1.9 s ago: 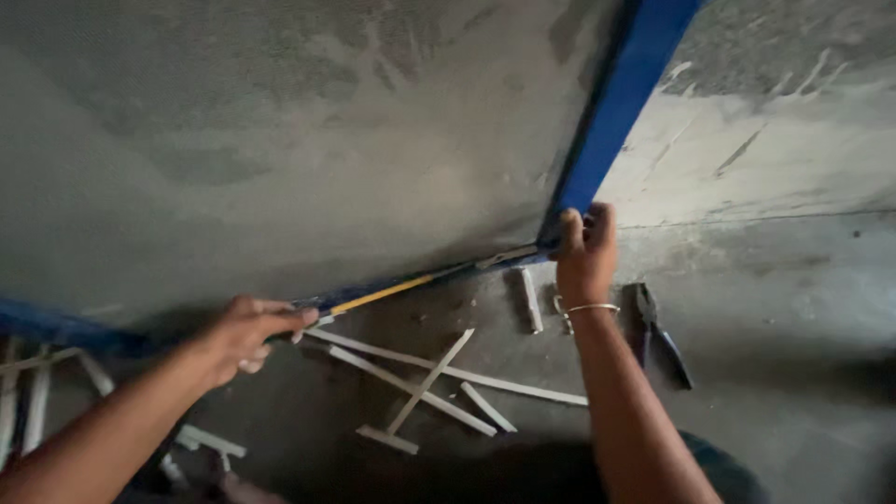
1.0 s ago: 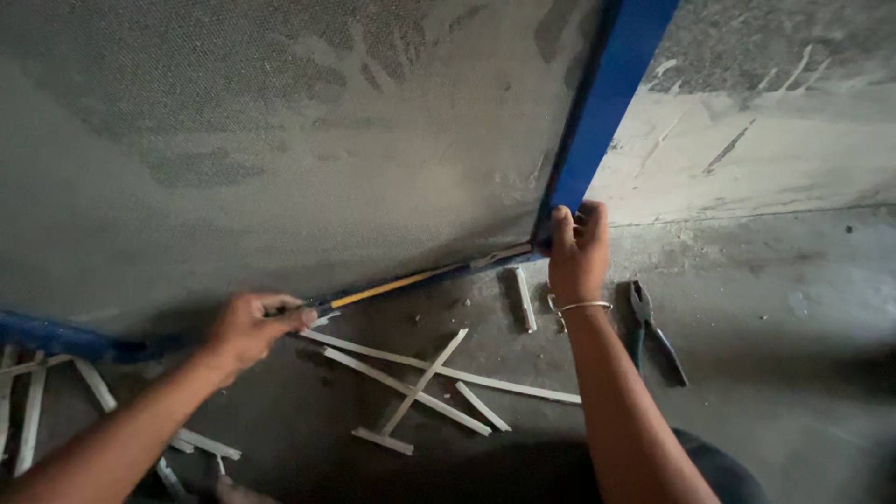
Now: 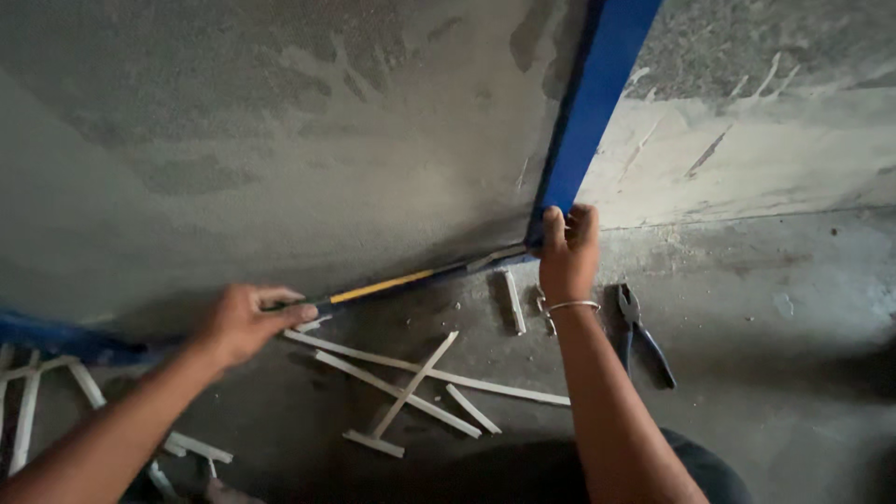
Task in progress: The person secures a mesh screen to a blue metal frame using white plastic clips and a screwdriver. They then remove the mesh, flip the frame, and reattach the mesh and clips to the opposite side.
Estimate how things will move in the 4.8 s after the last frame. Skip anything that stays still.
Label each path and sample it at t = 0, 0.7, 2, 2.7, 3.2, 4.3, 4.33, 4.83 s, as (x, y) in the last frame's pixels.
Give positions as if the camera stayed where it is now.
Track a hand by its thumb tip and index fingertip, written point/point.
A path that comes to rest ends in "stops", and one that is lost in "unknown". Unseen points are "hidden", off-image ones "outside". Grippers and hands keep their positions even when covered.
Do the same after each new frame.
green-handled screwdriver with yellow shaft: (356, 293) (397, 275) (371, 294) (472, 246) (349, 276) (374, 319) (374, 319) (487, 289)
blue metal frame: (588, 112) (587, 98) (584, 104) (587, 97) (555, 108) (555, 95) (554, 95) (561, 73)
left hand: (319, 311)/(304, 300) (363, 298)/(320, 310) (336, 305)/(327, 298) (439, 243)/(417, 248) (293, 289)/(294, 276) (335, 340)/(337, 320) (336, 340)/(340, 320) (455, 265)/(433, 265)
right hand: (552, 211)/(560, 213) (549, 209)/(556, 211) (549, 207)/(558, 211) (551, 207)/(556, 212) (528, 213)/(539, 215) (532, 207)/(541, 208) (531, 207)/(541, 208) (535, 203)/(547, 202)

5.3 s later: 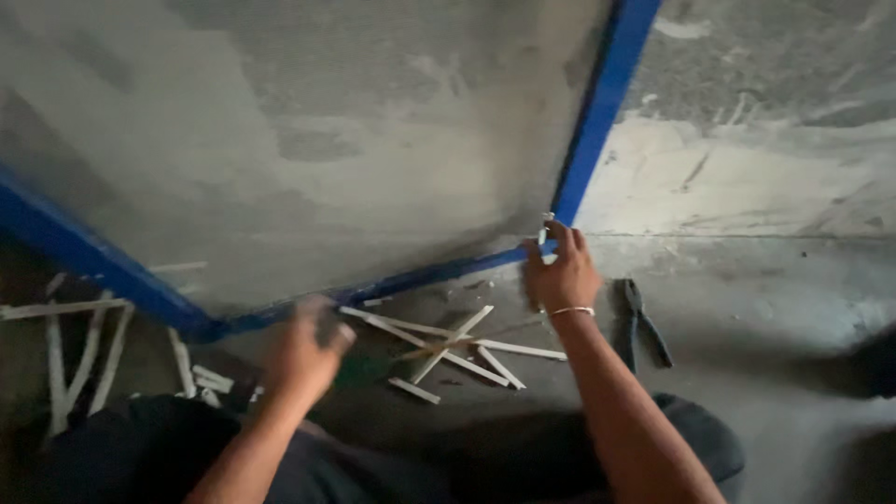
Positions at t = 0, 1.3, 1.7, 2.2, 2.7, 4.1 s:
blue metal frame: (595, 123) (654, 114) (673, 73) hidden hidden hidden
grey mesh screen: (308, 133) (395, 110) (408, 66) outside outside outside
left hand: (330, 325)/(295, 299) (203, 163)/(150, 150) (243, 219)/(183, 190) unknown
right hand: (529, 246)/(547, 229) (510, 271)/(509, 259) (523, 252)/(530, 238) unknown

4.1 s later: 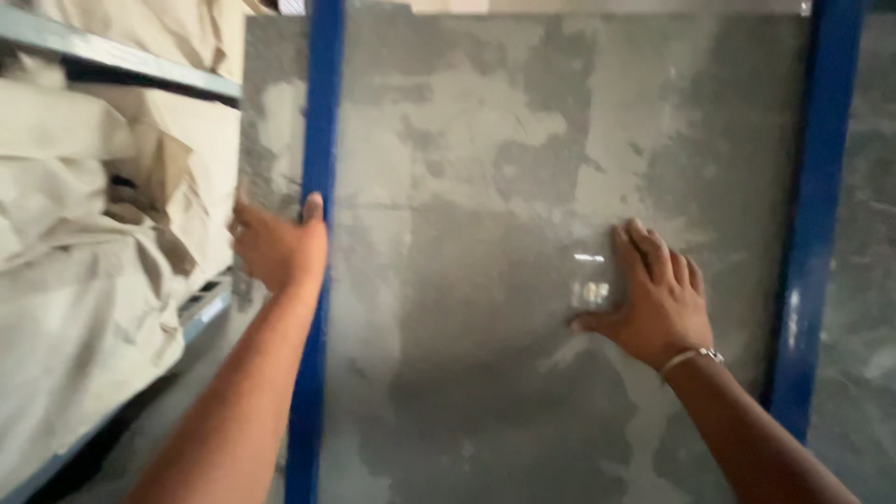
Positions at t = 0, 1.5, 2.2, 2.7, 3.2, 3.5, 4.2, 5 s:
blue metal frame: (812, 238) outside (267, 189) (284, 199) (807, 226) (838, 229) outside outside
grey mesh screen: (553, 252) (572, 192) (558, 207) (561, 217) (575, 230) (607, 231) (610, 241) (590, 289)
left hand: (335, 204)/(281, 198) (319, 246)/(338, 244) (326, 239)/(329, 251) (330, 238)/(344, 246) (333, 237)/(347, 246) (348, 238)/(330, 233) (479, 265)/(516, 228) (578, 397)/(586, 370)
right hand: (570, 329)/(619, 219) (347, 264)/(351, 232) (338, 255)/(370, 216) (367, 252)/(369, 244) (409, 273)/(415, 259) (418, 332)/(422, 312) (465, 377)/(474, 361) (701, 222)/(803, 185)

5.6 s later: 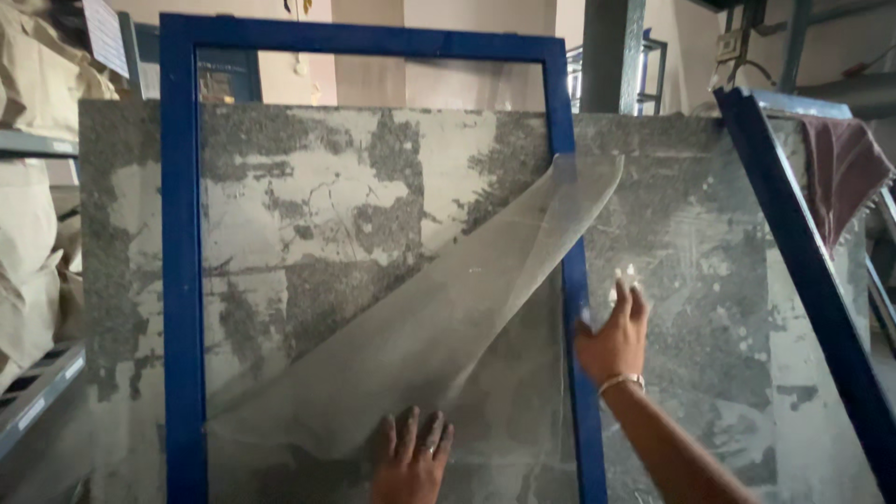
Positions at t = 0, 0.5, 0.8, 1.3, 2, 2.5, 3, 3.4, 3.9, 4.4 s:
blue metal frame: (578, 322) (578, 322) (578, 322) (578, 322) (578, 322) (578, 322) (578, 322) (578, 322) (578, 322) outside
grey mesh screen: (434, 343) (431, 364) (439, 371) (440, 403) (434, 472) outside outside outside outside outside
left hand: (445, 451)/(449, 429) (436, 480)/(445, 445) (433, 461)/(435, 414) (422, 438)/(387, 376) outside/(402, 472) outside/(346, 494) outside outside outside outside
right hand: (577, 314)/(618, 269) (514, 298)/(475, 263) (524, 341)/(508, 324) (526, 411)/(510, 371) (523, 464)/(496, 409) outside/(498, 494) outside outside outside outside

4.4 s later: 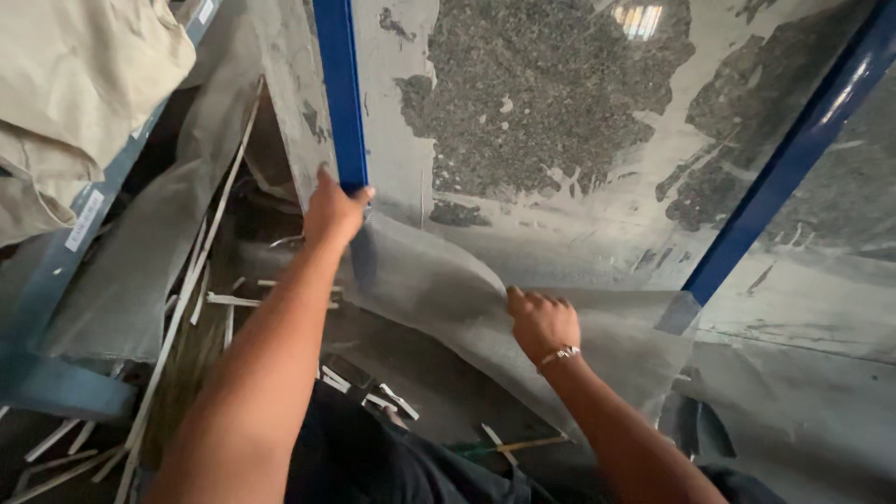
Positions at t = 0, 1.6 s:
blue metal frame: (791, 154) outside
grey mesh screen: (518, 329) outside
left hand: (375, 187)/(325, 164) (228, 371)/(179, 352)
right hand: (521, 304)/(515, 296) (189, 143)/(227, 81)

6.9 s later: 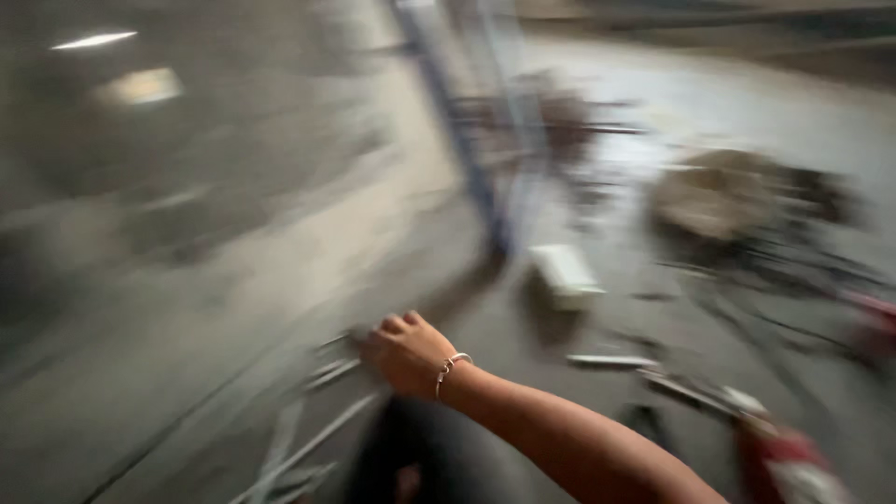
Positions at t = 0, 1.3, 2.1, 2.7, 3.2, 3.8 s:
green-handled screwdriver with yellow shaft: hidden outside (274, 288) (321, 252) (279, 271) (373, 400)
left hand: (168, 443)/(96, 450) outside outside (314, 386)/(310, 366) outside outside
right hand: (377, 370)/(363, 351) (282, 464)/(274, 471) (315, 306)/(320, 300) (346, 290)/(349, 289) (320, 304)/(319, 299) (404, 360)/(403, 360)

